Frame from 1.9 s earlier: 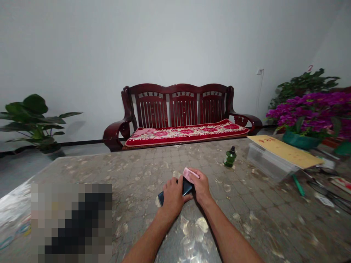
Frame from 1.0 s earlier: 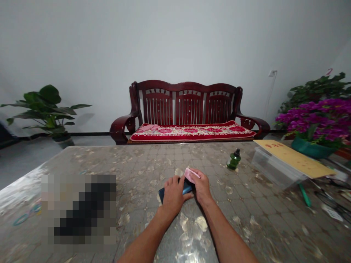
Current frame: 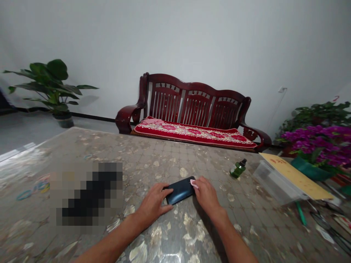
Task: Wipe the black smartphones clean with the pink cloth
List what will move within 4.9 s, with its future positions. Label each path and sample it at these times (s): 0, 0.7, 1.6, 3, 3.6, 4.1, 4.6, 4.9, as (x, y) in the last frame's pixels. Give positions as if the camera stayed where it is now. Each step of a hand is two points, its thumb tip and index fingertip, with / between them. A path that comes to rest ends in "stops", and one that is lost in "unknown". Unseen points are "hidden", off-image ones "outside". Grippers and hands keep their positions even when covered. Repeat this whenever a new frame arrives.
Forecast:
folded pink cloth: (194, 183) (193, 181) (189, 178) (180, 185) (191, 184) (195, 184) (190, 187) (186, 189)
right hand: (195, 185)/(190, 185) (195, 182)/(190, 181) (191, 179)/(186, 180) (183, 186)/(177, 187) (192, 187)/(185, 186) (197, 186)/(190, 185) (192, 191)/(185, 189) (189, 192)/(182, 191)

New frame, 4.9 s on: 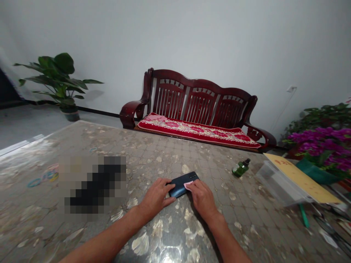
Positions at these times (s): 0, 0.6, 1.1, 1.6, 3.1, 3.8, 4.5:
folded pink cloth: (188, 186) (190, 180) (193, 180) (198, 177) (194, 182) (183, 183) (191, 187)
left hand: (173, 198)/(175, 187) (172, 198)/(175, 187) (174, 202)/(175, 189) (179, 200)/(186, 189) (171, 196)/(172, 179) (176, 201)/(172, 183) (175, 199)/(172, 182)
right hand: (191, 188)/(184, 187) (190, 182)/(185, 181) (192, 179)/(190, 176) (199, 176)/(198, 173) (195, 185)/(189, 182) (188, 185)/(181, 184) (194, 190)/(187, 188)

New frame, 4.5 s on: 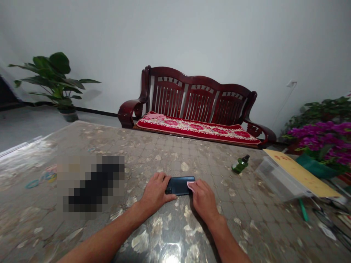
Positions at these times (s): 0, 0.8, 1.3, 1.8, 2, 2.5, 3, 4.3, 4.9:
black smartphone with dark blue back: (180, 186) (180, 185) (181, 184) (183, 177) (182, 179) (183, 178) (184, 181) (185, 179) (184, 183)
folded pink cloth: (191, 185) (192, 185) (195, 182) (183, 179) (195, 174) (201, 174) (202, 172) (200, 175) (193, 182)
left hand: (175, 197)/(172, 180) (172, 199)/(173, 180) (171, 194)/(176, 182) (172, 185)/(174, 181) (172, 183)/(173, 181) (171, 182)/(173, 181) (170, 180)/(172, 179) (179, 163)/(181, 163) (181, 164)/(182, 165)
right hand: (194, 188)/(186, 185) (194, 188)/(187, 185) (196, 185)/(189, 182) (187, 185)/(180, 179) (197, 180)/(190, 174) (204, 176)/(197, 171) (202, 173)/(200, 170) (204, 174)/(200, 171) (195, 180)/(191, 178)

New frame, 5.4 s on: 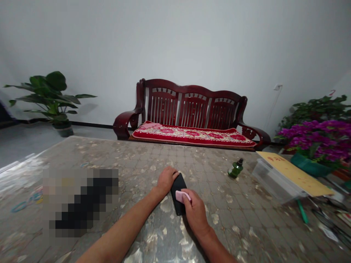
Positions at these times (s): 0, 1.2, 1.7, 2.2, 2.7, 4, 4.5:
folded pink cloth: (182, 197) (185, 178) (178, 181) (177, 180) (176, 180) (181, 182) (181, 179)
left hand: (178, 172)/(178, 175) (169, 218)/(178, 203) (175, 219)/(180, 204) stops
right hand: (185, 194)/(180, 193) (186, 180)/(182, 176) (181, 181)/(174, 180) (182, 181)/(175, 181) (182, 181)/(175, 182) (185, 182)/(179, 183) (184, 181)/(178, 181)

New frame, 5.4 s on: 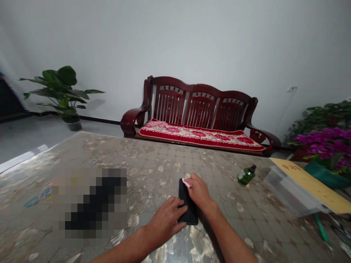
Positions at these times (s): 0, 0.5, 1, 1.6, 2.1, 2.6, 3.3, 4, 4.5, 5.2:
folded pink cloth: (186, 183) (186, 185) (187, 188) (189, 189) (191, 187) (192, 187) (191, 188) (190, 189) (187, 187) (184, 191)
right hand: (188, 184)/(183, 185) (188, 185)/(184, 188) (189, 189)/(184, 191) (191, 189)/(185, 190) (193, 188)/(186, 187) (193, 188)/(187, 187) (192, 189)/(187, 190) (190, 189)/(188, 192) (188, 188)/(184, 190) (186, 192)/(181, 194)

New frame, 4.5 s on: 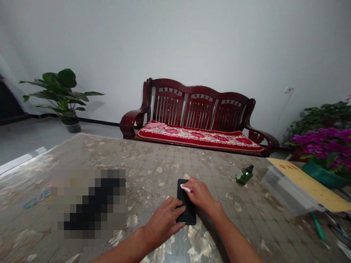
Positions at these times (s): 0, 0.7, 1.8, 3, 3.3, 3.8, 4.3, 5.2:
folded pink cloth: (185, 188) (183, 192) (190, 190) (187, 195) (186, 198) (183, 197) (189, 192) (193, 191)
right hand: (187, 189)/(183, 191) (185, 193)/(180, 195) (191, 191)/(187, 195) (189, 196)/(186, 199) (187, 198)/(184, 201) (186, 198)/(182, 202) (190, 194)/(185, 196) (192, 192)/(189, 196)

